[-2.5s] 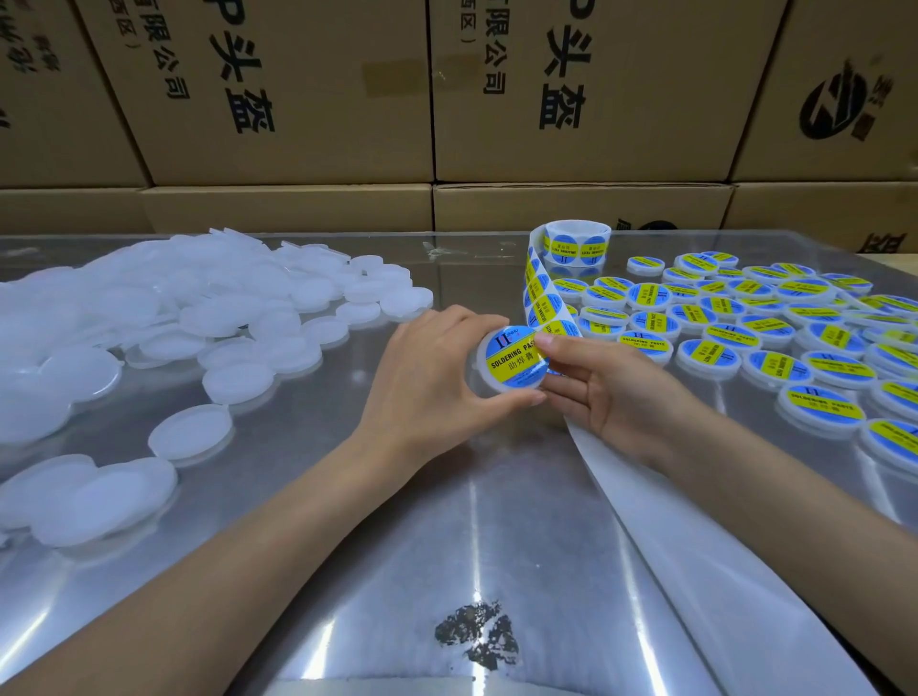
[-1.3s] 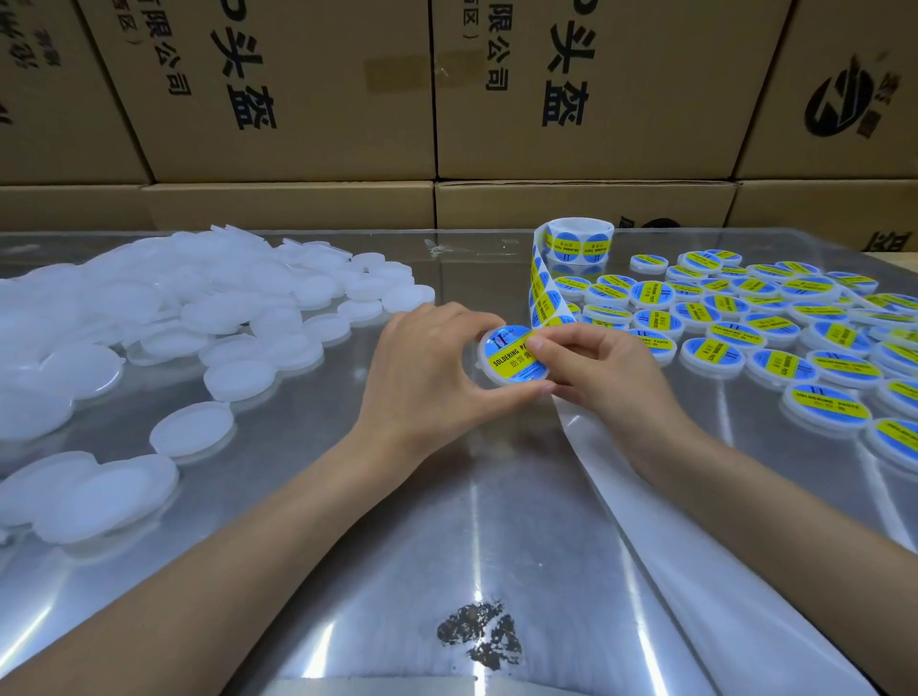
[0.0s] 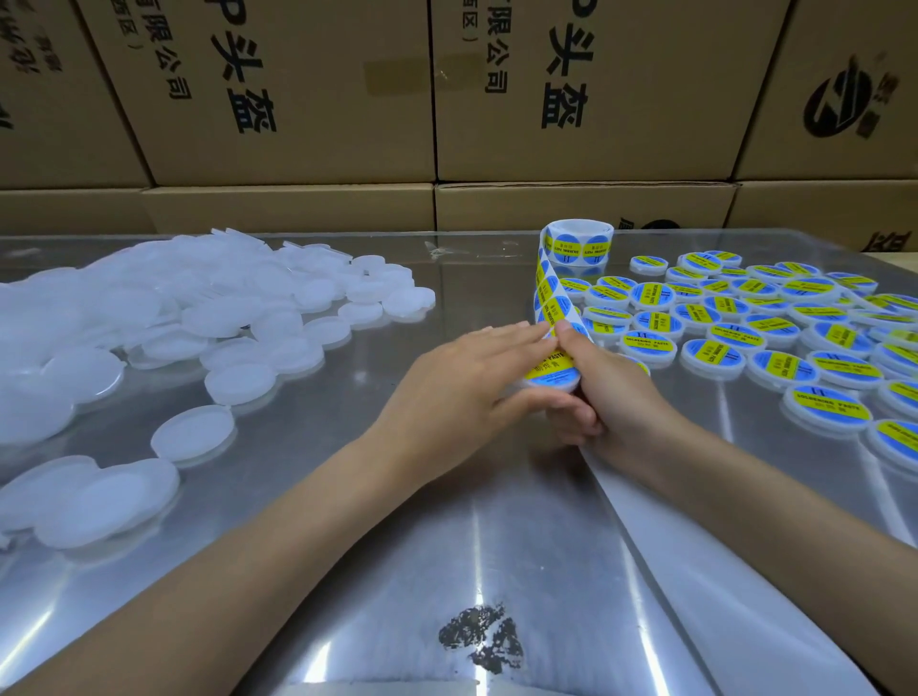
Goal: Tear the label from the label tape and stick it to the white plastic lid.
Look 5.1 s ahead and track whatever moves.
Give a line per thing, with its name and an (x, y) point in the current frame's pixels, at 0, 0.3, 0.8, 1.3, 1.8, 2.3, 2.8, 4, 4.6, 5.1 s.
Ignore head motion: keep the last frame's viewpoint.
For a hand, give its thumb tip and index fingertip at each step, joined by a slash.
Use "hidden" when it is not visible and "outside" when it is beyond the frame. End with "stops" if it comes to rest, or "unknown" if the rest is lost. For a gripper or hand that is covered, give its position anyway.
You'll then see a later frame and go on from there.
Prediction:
roll of blue and yellow label tape: (554, 301) (554, 301) (559, 354) (522, 358) (527, 363) (519, 361) (486, 403) (434, 383) (481, 361) (518, 320)
white plastic lid: (549, 366) (545, 346) (581, 311) (568, 372) (614, 357) (658, 346) stops
round blue and yellow label: (549, 367) (545, 343) (581, 311) (568, 368) (614, 355) (627, 355) (627, 355) hidden hidden hidden
left hand: (556, 395)/(549, 339) (531, 376)/(565, 362) (602, 474)/(607, 420) (549, 385)/(492, 415) (558, 396)/(510, 417) (579, 406)/(571, 428) (474, 391)/(468, 380) (416, 397)/(404, 386) (441, 392)/(430, 375) (586, 416)/(542, 420)
right hand: (554, 316)/(560, 386) (564, 311)/(556, 362) (598, 305)/(592, 333) (579, 349)/(584, 328) (578, 347)/(601, 340) (527, 398)/(506, 354) (503, 454)/(482, 448) (469, 256)/(464, 309) (499, 262)/(509, 300) (515, 310)/(487, 309)

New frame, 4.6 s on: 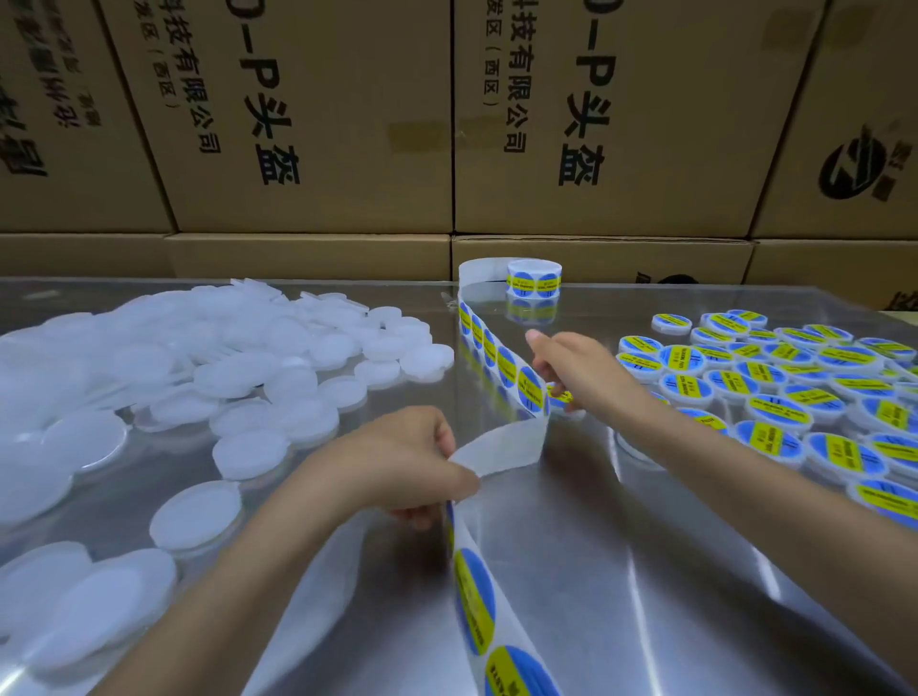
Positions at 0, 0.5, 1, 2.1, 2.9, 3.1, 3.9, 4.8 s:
roll of blue and yellow label tape: (509, 438) (555, 403) (498, 415) (526, 420) (504, 420) (502, 417) (511, 410) (516, 416)
round blue and yellow label: hidden hidden hidden (648, 588) (548, 487) (542, 488) (541, 477) (548, 471)
left hand: (468, 476)/(456, 456) (638, 523)/(587, 523) (594, 534)/(552, 437) (574, 505)/(541, 428) (479, 427)/(447, 384) (407, 418)/(340, 391) (533, 480)/(533, 431) (550, 484)/(542, 438)
right hand: (528, 329)/(537, 369) (549, 387)/(519, 386) (560, 398)/(551, 386) (565, 414)/(559, 459) (537, 460)/(525, 438) (523, 471)/(517, 425) (515, 466)/(523, 447) (523, 462)/(532, 451)

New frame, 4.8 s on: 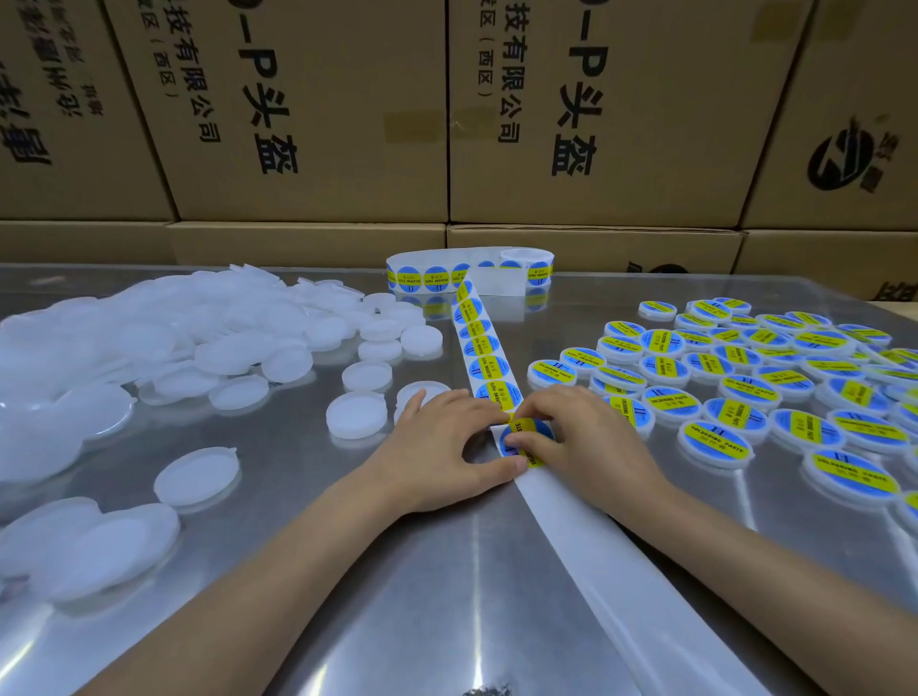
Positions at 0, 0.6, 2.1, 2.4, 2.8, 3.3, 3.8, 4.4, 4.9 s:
roll of blue and yellow label tape: (496, 390) (494, 392) (473, 358) stops
white plastic lid: (422, 399) (422, 399) (513, 400) (514, 401) (515, 401) (524, 398) (520, 397) (531, 402) (519, 423)
round blue and yellow label: (526, 442) (571, 432) (518, 396) (516, 398) (517, 399) (525, 398) (519, 397) (533, 401) (520, 422)
left hand: (527, 452)/(521, 412) (529, 473)/(511, 404) (490, 373)/(512, 379) (493, 373)/(517, 381) (493, 370)/(518, 380) (499, 370)/(525, 382) (496, 362)/(518, 374) (572, 410)/(523, 404) (495, 350)/(493, 440)
right hand: (502, 433)/(512, 423) (551, 346)/(530, 388) (533, 382)/(510, 381) (531, 385)/(511, 383) (534, 384)/(514, 380) (532, 384)/(537, 383) (527, 382)/(549, 344) (559, 356)/(534, 432) (473, 410)/(507, 474)

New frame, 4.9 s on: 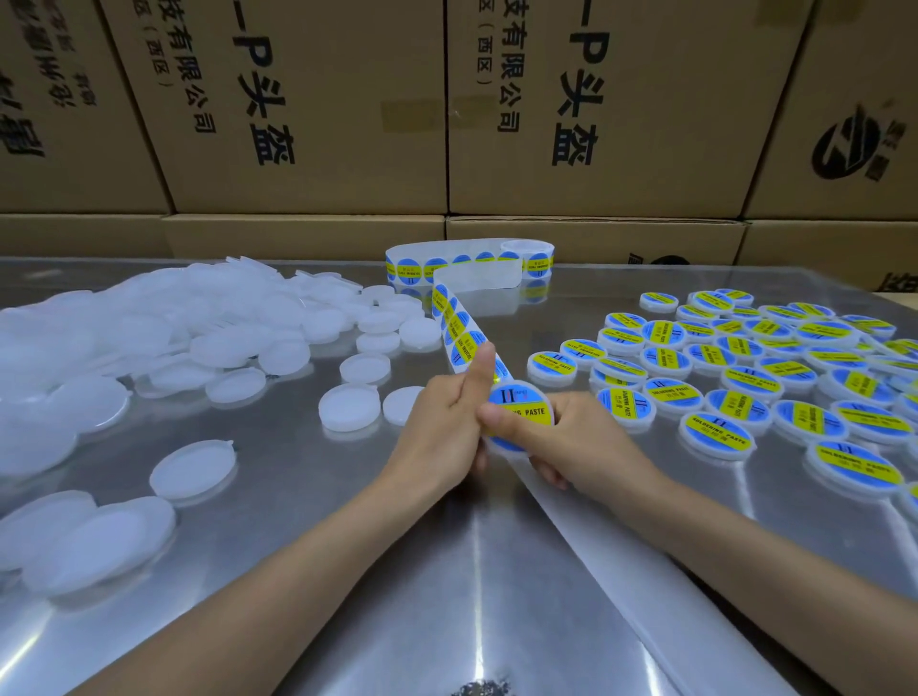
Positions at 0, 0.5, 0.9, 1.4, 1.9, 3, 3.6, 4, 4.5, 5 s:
roll of blue and yellow label tape: (466, 347) (466, 347) (466, 347) (503, 378) (499, 379) (498, 384) (494, 378) (504, 355) stops
white plastic lid: (518, 415) (524, 400) (555, 357) (622, 401) hidden hidden hidden hidden hidden hidden
white plastic lid: (407, 405) (407, 405) (407, 405) (407, 405) (407, 405) (407, 405) (407, 405) (421, 401) (503, 398) (509, 402)
round blue and yellow label: (519, 413) (525, 399) (555, 357) (622, 398) hidden hidden hidden hidden hidden hidden
round blue and yellow label: hidden hidden (530, 424) (530, 424) (530, 424) (521, 438) (562, 389) (515, 382) (517, 394) (513, 400)
left hand: (493, 341)/(492, 432) (564, 400)/(516, 408) (506, 374)/(509, 417) (532, 442)/(533, 416) (531, 439)/(530, 413) (540, 443)/(516, 427) (524, 396)/(512, 413) (453, 401)/(427, 387) (542, 436)/(512, 306) (551, 441)/(518, 305)
right hand: (471, 401)/(505, 466) (549, 350)/(550, 452) (566, 335)/(563, 373) (614, 361)/(611, 371) (594, 370)/(575, 369) (512, 425)/(510, 409) (601, 318)/(560, 379) (533, 374)/(537, 383) (532, 376)/(523, 393) (526, 380)/(520, 393)

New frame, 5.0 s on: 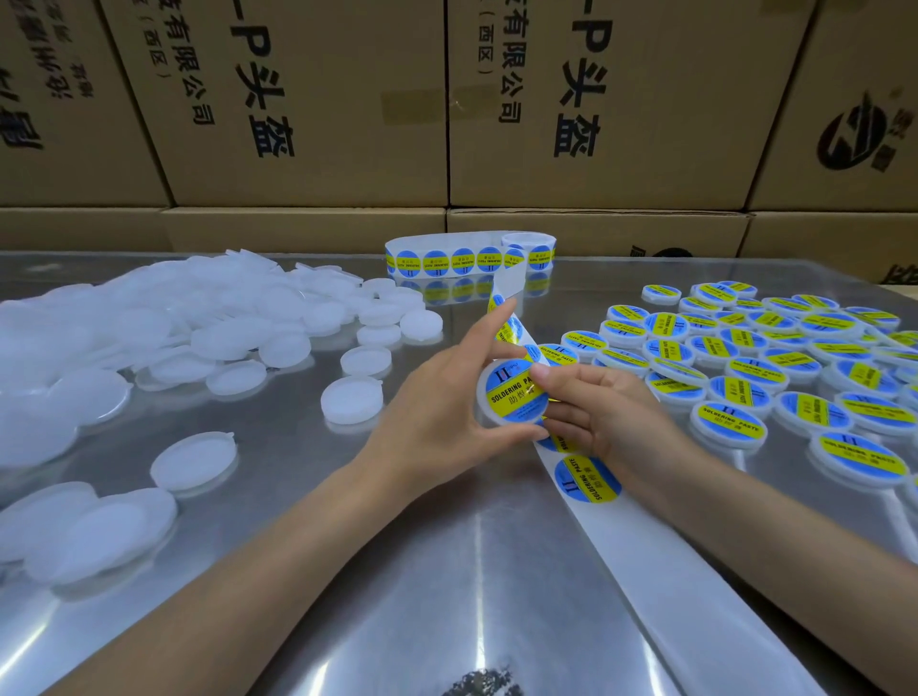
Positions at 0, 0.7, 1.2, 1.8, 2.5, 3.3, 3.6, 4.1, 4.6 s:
roll of blue and yellow label tape: (514, 337) (514, 337) (514, 337) (514, 337) (514, 337) (563, 387) (486, 373) (493, 379) (502, 375)
white plastic lid: (511, 392) (512, 391) (511, 388) (547, 378) (606, 360) (599, 377) (615, 368) (573, 403) hidden
round blue and yellow label: (515, 390) (515, 390) (513, 387) (549, 378) hidden hidden (614, 366) (573, 401) hidden
round blue and yellow label: (587, 478) (587, 478) (587, 478) (587, 478) (587, 478) (583, 515) (535, 488) (520, 436) (523, 428)
left hand: (553, 432)/(520, 295) (560, 418)/(512, 294) (558, 420)/(518, 313) (548, 398)/(561, 355) (610, 495)/(617, 469) (599, 463)/(569, 458) (540, 419)/(491, 427) (530, 441)/(503, 404) (544, 445)/(511, 391)
right hand: (528, 372)/(522, 384) (520, 374)/(531, 381) (518, 383)/(548, 307) (561, 350)/(566, 413) (605, 360)/(594, 355) (587, 384)/(598, 386) (631, 327)/(628, 337) (568, 379)/(569, 383) (557, 385)/(559, 379)

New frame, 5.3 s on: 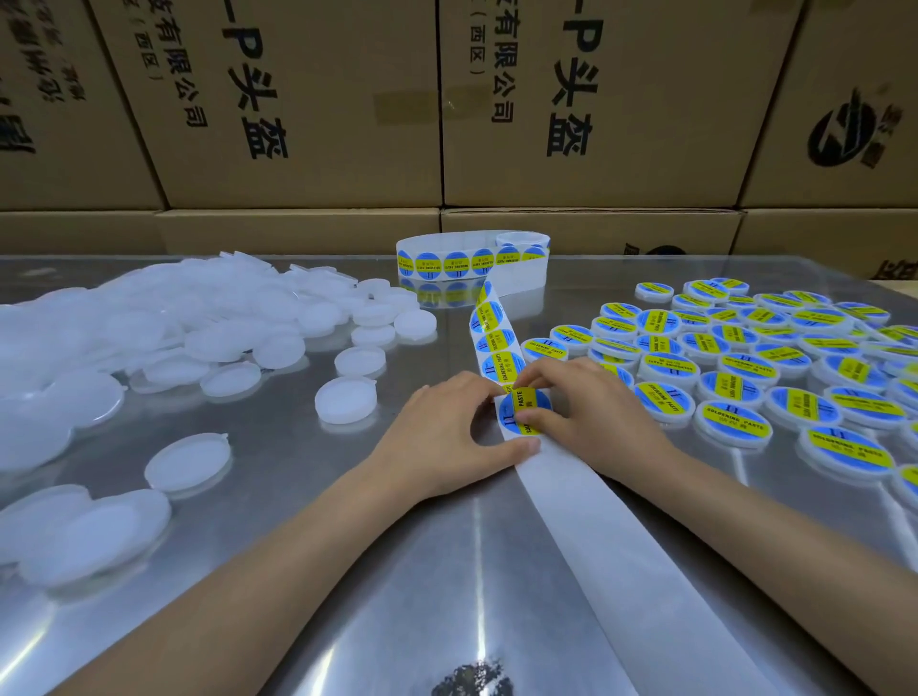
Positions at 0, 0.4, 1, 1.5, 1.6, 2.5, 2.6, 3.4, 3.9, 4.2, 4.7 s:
roll of blue and yellow label tape: (503, 370) (498, 364) (485, 338) stops
white plastic lid: (346, 399) (346, 399) (396, 381) (442, 365) (459, 371) (503, 387) (504, 386) (505, 387) (519, 390) (528, 372) (508, 404)
round blue and yellow label: (524, 412) (542, 355) (520, 353) (518, 363) (514, 368) (507, 383) (506, 383) (507, 386) (521, 388) (529, 370) (509, 404)
left hand: (539, 439)/(512, 402) (527, 411)/(516, 413) (381, 382)/(358, 384) (448, 344)/(449, 380) (450, 331)/(469, 361) (487, 344)/(514, 362) (486, 343)/(515, 363) (512, 379)/(527, 365) (503, 346)/(535, 371) (543, 388)/(548, 367) (502, 345)/(523, 399)
right hand: (514, 409)/(516, 380) (553, 312)/(552, 344) (542, 347)/(534, 346) (538, 357)/(524, 355) (537, 361)/(519, 362) (522, 369)/(510, 373) (523, 369)/(512, 369) (513, 377)/(516, 370) (497, 369)/(506, 418) (555, 337)/(537, 434) (512, 361)/(525, 431)

